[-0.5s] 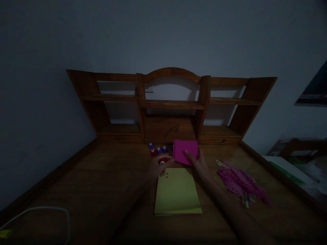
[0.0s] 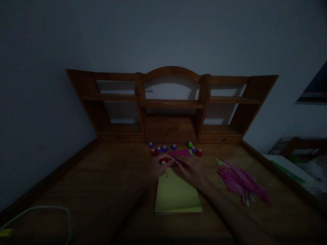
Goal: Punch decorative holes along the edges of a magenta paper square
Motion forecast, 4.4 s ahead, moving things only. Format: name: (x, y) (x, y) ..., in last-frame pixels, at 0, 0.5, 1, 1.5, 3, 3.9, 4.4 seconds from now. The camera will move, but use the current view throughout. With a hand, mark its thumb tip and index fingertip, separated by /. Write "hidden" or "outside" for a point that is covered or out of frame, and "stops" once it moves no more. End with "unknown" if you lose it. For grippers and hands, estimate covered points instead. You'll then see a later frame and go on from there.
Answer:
magenta paper square: (180, 154) (180, 154) (179, 155) (180, 155) hidden (191, 143) (187, 145)
red craft punch: (164, 161) (165, 163) (164, 162) (159, 160) (162, 161) (168, 156) (170, 157)
left hand: (174, 160)/(173, 160) (176, 162)/(175, 162) (175, 161)/(175, 161) (169, 155)/(166, 162) (167, 152)/(168, 152) (173, 161)/(172, 152) (174, 163)/(171, 153)
right hand: (178, 165)/(174, 158) (179, 165)/(176, 162) (183, 157)/(181, 156) (187, 154)/(185, 153) unknown

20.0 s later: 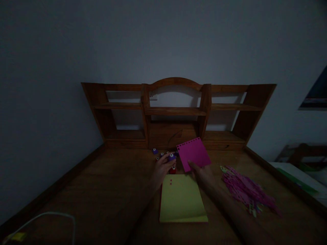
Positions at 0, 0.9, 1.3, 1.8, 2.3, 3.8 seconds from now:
magenta paper square: hidden (191, 154) (190, 155) (188, 157) (187, 158) (185, 161)

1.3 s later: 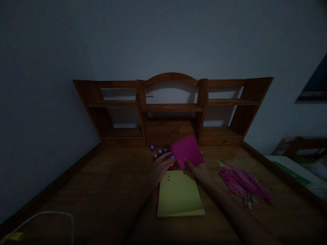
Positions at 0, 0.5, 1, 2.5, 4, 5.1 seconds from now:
magenta paper square: (187, 151) (185, 153) (184, 154) stops
left hand: (173, 158)/(174, 153) (174, 158)/(174, 154) (173, 157)/(173, 153) (172, 158)/(172, 155) (168, 153)/(169, 152) (174, 159)/(174, 155)
right hand: (186, 159)/(187, 154) (184, 162)/(184, 158) (183, 163)/(185, 163) (180, 166)/(181, 163) (186, 158)/(188, 164) (186, 158)/(186, 166)

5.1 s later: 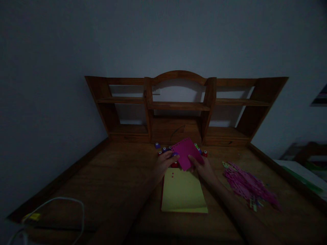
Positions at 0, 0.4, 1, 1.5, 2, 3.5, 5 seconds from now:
purple craft punch: (176, 155) (175, 155) (174, 155) (173, 155) (174, 155) (166, 150) hidden
left hand: (179, 156)/(179, 153) (178, 156)/(178, 153) (178, 157)/(178, 153) (177, 156)/(176, 152) (178, 156)/(176, 152) (163, 147)/(167, 146) unknown

